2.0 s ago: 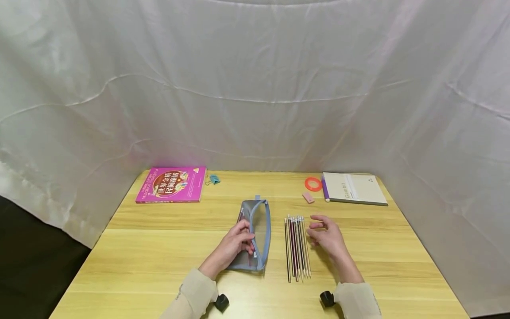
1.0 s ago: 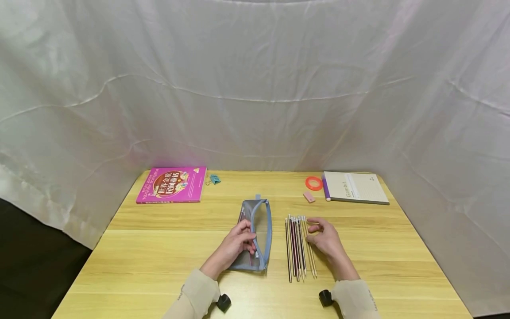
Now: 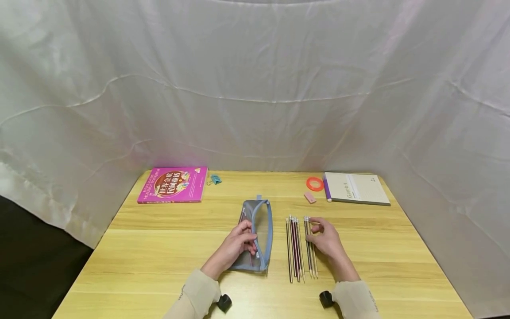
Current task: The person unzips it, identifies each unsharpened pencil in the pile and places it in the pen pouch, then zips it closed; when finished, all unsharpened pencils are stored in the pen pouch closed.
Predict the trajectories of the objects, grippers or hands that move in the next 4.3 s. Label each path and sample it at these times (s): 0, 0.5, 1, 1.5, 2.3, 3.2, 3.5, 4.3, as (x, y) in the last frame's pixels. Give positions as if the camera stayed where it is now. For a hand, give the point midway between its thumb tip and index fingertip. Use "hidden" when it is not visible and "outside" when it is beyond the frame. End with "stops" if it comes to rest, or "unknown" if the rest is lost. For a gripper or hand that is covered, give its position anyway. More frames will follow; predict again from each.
right hand: (309, 229) (305, 228) (305, 227) (303, 233) (303, 232) (297, 232) stops

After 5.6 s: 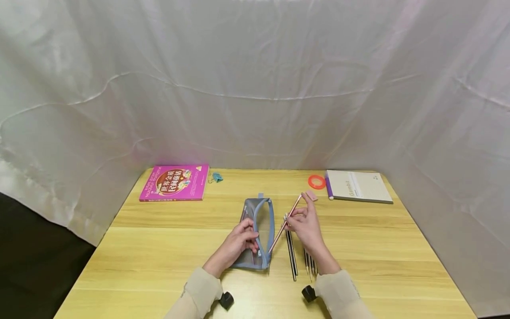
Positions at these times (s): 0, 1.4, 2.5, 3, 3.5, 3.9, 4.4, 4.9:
red unsharpened pencil: (285, 223) (266, 226) hidden hidden hidden hidden hidden hidden
black striped unsharpened pencil: (292, 246) (292, 246) (292, 245) (292, 244) (293, 241) (295, 230) (285, 225) (275, 227)
right hand: (295, 207) (271, 216) (293, 228) (292, 230) (294, 225) (300, 218) (290, 214) (278, 221)

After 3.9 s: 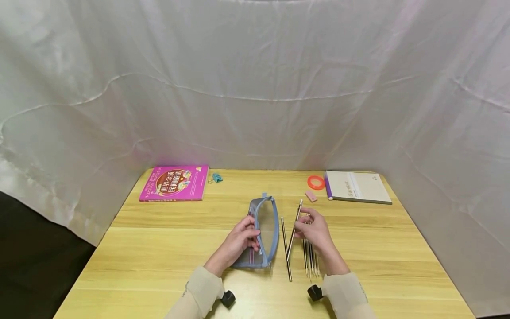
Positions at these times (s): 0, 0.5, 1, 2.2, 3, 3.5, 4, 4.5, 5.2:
black striped unsharpened pencil: (294, 230) (284, 226) (275, 227) (264, 230) hidden hidden hidden hidden hidden
black striped unsharpened pencil: (286, 250) (286, 250) (286, 250) (286, 250) (285, 250) (288, 248) (285, 233) (284, 228) (276, 229)
right hand: (299, 218) (290, 214) (277, 221) (276, 222) (283, 231) (285, 230) (290, 219) (291, 215) (280, 220)

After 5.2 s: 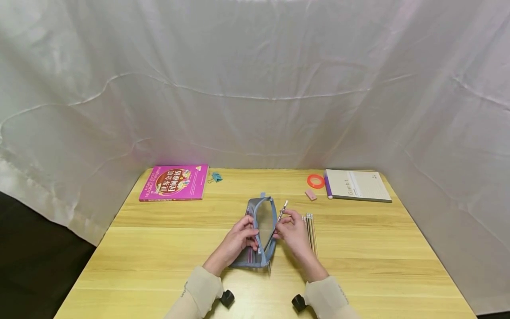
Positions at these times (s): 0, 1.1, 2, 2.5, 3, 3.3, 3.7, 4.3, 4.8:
black striped unsharpened pencil: (276, 228) (269, 230) (266, 232) hidden hidden hidden hidden hidden hidden
left hand: (259, 229) (262, 231) (261, 232) (261, 232) (260, 233) (262, 236) (259, 256) (258, 261) (262, 255)

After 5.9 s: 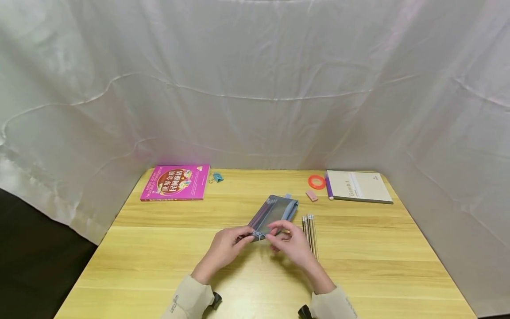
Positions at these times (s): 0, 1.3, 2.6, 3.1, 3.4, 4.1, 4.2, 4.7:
blue mesh pen pouch: (273, 217) (273, 216) (269, 217) (264, 219) (261, 222) (258, 222) stops
left hand: (257, 238) (258, 237) (246, 234) (238, 234) (230, 232) (227, 230) (226, 230) (222, 224)
right hand: (269, 232) (264, 233) (270, 231) (285, 223) (300, 215) (298, 215) stops

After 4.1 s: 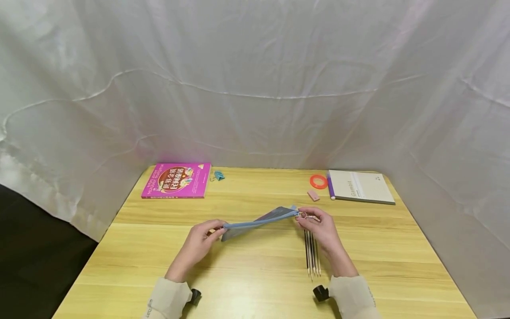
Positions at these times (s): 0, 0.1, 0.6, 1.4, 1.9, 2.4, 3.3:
blue mesh pen pouch: (260, 222) (259, 222) (257, 223) (254, 221) (253, 218) stops
left hand: (228, 229) (228, 229) (224, 223) stops
right hand: (299, 214) (299, 214) (297, 216) (291, 223) (288, 225) (286, 227) (284, 227)

